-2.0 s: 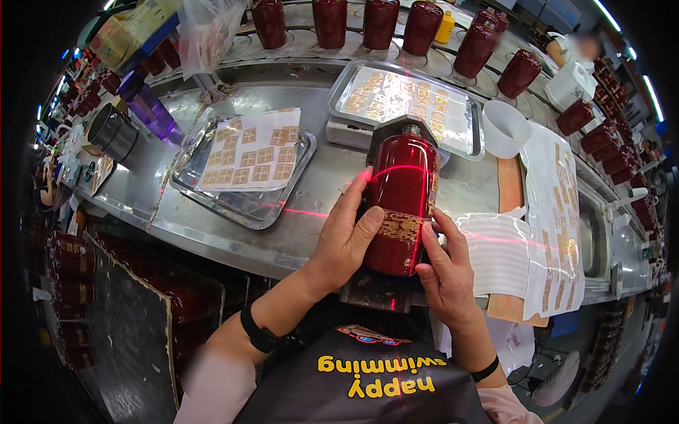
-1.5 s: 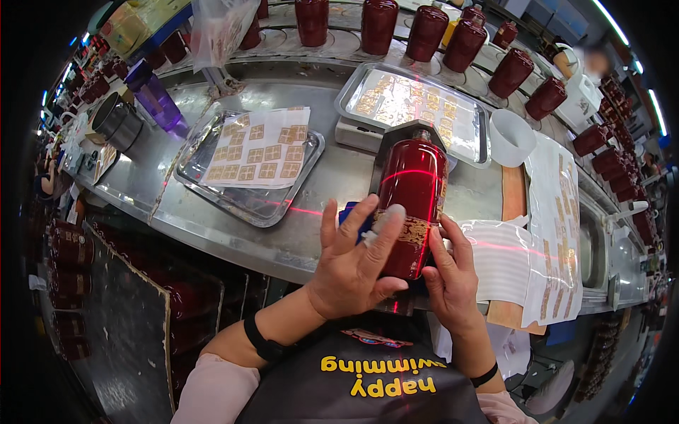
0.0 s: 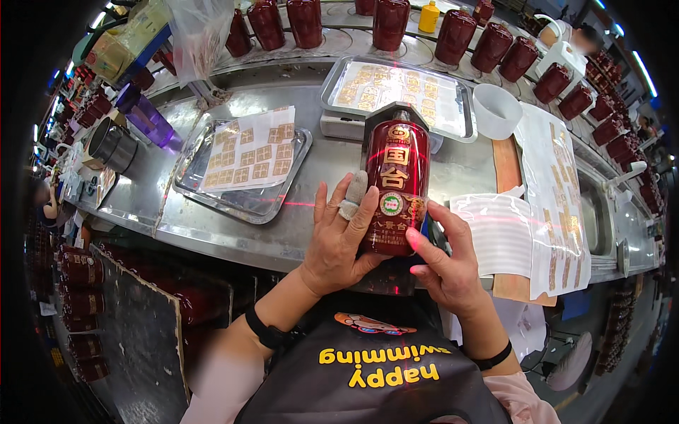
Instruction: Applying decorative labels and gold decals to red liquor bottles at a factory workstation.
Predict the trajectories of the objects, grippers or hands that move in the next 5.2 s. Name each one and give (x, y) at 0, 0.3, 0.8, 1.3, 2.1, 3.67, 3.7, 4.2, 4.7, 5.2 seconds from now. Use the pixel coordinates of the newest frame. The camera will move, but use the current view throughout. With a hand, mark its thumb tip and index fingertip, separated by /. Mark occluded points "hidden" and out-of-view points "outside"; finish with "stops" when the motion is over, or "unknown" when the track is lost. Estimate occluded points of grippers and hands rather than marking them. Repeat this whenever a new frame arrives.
green plastic scraper: hidden hidden hidden hidden (395, 272) hidden hidden (444, 204) (463, 191) (464, 196)
left hand: (391, 256)/(374, 188) (382, 236)/(358, 172) (383, 229)/(359, 171) (377, 210)/(358, 170) (387, 259)/(360, 177) (389, 261)/(362, 182) (389, 262)/(365, 183) (391, 256)/(375, 187) (392, 255)/(372, 185) (374, 230)/(362, 165)
right hand: (407, 268)/(406, 234) (403, 262)/(403, 227) (407, 259)/(412, 218) (408, 251)/(415, 209) (422, 272)/(409, 257) (432, 242)/(428, 214) (431, 241)/(426, 212) (435, 231)/(430, 195) (448, 214)/(446, 204) (458, 201)/(462, 176)

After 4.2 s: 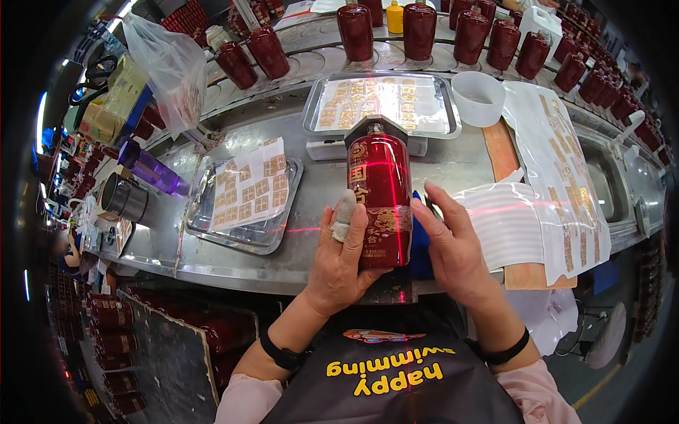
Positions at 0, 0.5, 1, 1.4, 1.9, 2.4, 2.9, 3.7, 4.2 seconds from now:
green plastic scraper: (433, 208) (449, 192) (450, 196) (448, 207) (426, 201) (440, 207) (423, 220) (437, 230) (436, 211)
left hand: (391, 267)/(360, 205) (391, 266)/(356, 204) (367, 246)/(345, 186) (377, 211)/(369, 155) (403, 223)/(373, 156) (387, 269)/(368, 206) (390, 268)/(367, 206) (383, 265)/(365, 211) (398, 270)/(400, 205)
right hand: (431, 235)/(416, 202) (439, 218)/(433, 208) (445, 203)/(444, 177) (444, 215)/(439, 185) (421, 232)/(405, 203) (424, 229)/(421, 218) (418, 245)/(396, 222) (442, 216)/(441, 202) (431, 214)/(443, 191)

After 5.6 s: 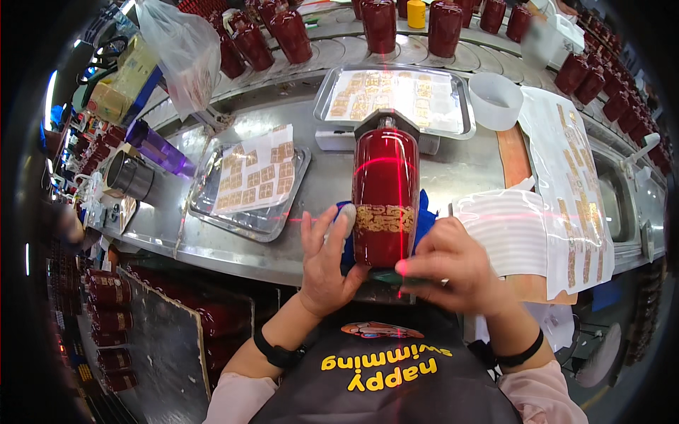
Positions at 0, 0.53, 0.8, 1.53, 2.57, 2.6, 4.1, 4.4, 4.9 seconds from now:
green plastic scraper: (401, 278) (414, 241) (407, 224) (405, 221) (450, 232) (452, 228) hidden (390, 274) (379, 258)
left hand: (373, 263)/(345, 215) (374, 261)/(340, 207) (379, 263)/(348, 208) (379, 262)/(339, 199) (381, 261)/(412, 245) (383, 262)/(414, 247) (384, 260)/(351, 200) (383, 260)/(354, 205) (383, 261)/(355, 200)
right hand: (410, 290)/(406, 269) (421, 238)/(422, 218) (405, 217)/(413, 210) (426, 230)/(420, 217) (446, 227)/(452, 219) (448, 223)/(453, 216) (401, 293)/(390, 276) (402, 275)/(393, 252) (394, 266)/(382, 254)

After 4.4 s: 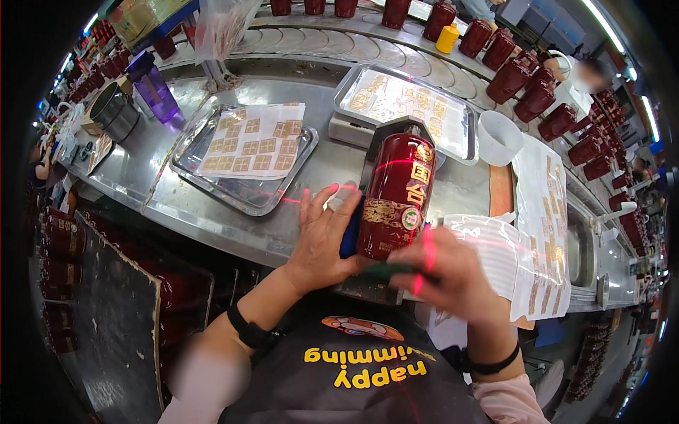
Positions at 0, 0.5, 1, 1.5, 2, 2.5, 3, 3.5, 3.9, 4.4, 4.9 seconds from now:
green plastic scraper: (393, 271) (384, 255) (435, 210) (444, 239) (454, 209) (443, 214) (439, 232) (440, 233) (426, 237) (418, 264) (432, 260)
left hand: (373, 258)/(357, 200) (371, 260)/(360, 194) (386, 264)/(362, 191) (397, 288)/(412, 234) (388, 263)/(363, 191) (390, 257)/(369, 187) (390, 212)/(368, 174) (400, 269)/(420, 223) (391, 269)/(383, 193) (377, 263)/(352, 187) (375, 229)/(357, 184)
right hand: (401, 274)/(402, 251) (395, 265)/(391, 251) (428, 231)/(435, 205) (444, 233)/(444, 231) (444, 217)/(451, 198) (437, 215)/(442, 203) (441, 221)/(441, 216) (438, 221)/(437, 217) (429, 249)/(437, 230) (415, 281)/(422, 260) (428, 263)/(435, 253)

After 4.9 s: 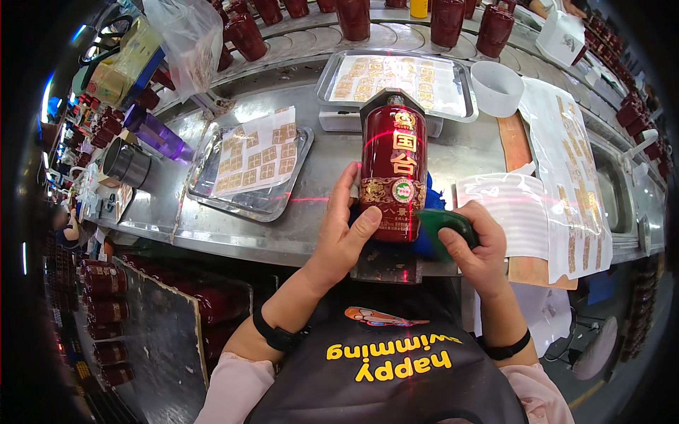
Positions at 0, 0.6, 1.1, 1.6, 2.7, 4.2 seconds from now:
green plastic scraper: (443, 230) (430, 223) (498, 224) hidden hidden hidden
white translucent cover paper: (507, 212) (507, 212) (507, 212) (512, 220) (535, 214) (554, 194)
left hand: (375, 210)/(353, 169) (392, 260)/(385, 206) (362, 245)/(349, 200) (442, 292)/(473, 259) (479, 239)/(481, 223) (460, 243)/(461, 206)
right hand: (439, 234)/(445, 222) (428, 217)/(432, 204) (497, 227)/(503, 198) (459, 278)/(468, 263) (491, 243)/(493, 238) (537, 219)/(544, 210)

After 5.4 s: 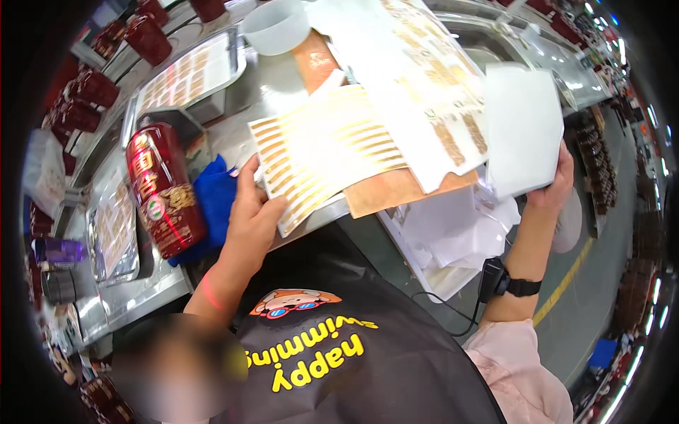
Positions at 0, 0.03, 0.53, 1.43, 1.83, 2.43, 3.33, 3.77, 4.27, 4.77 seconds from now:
red liquor bottle with gold decals: (164, 189) (164, 189) (164, 189) (164, 189) (165, 188) (142, 200) (171, 182) stops
white translucent cover paper: (522, 129) (527, 147) hidden hidden hidden hidden hidden hidden hidden hidden
sheet of gold strip decals: (324, 148) (325, 150) (328, 147) (288, 161) stops
thin gold decal strip: hidden hidden hidden (291, 80) (240, 164) (175, 249) (197, 235) (202, 233) stops
left hand: (283, 201)/(266, 156) (282, 201)/(264, 155) (283, 204)/(272, 157) (230, 237)/(220, 190) (191, 245)/(149, 224) (171, 258)/(165, 224) (184, 236)/(172, 220) (184, 235)/(168, 216) stops
right hand: (556, 148)/(548, 129) (560, 164)/(552, 142) (493, 152)/(485, 135) (295, 95)/(299, 96) (261, 182)/(262, 174) (201, 260)/(191, 252) (205, 231)/(216, 226) (212, 230)/(223, 223) stops

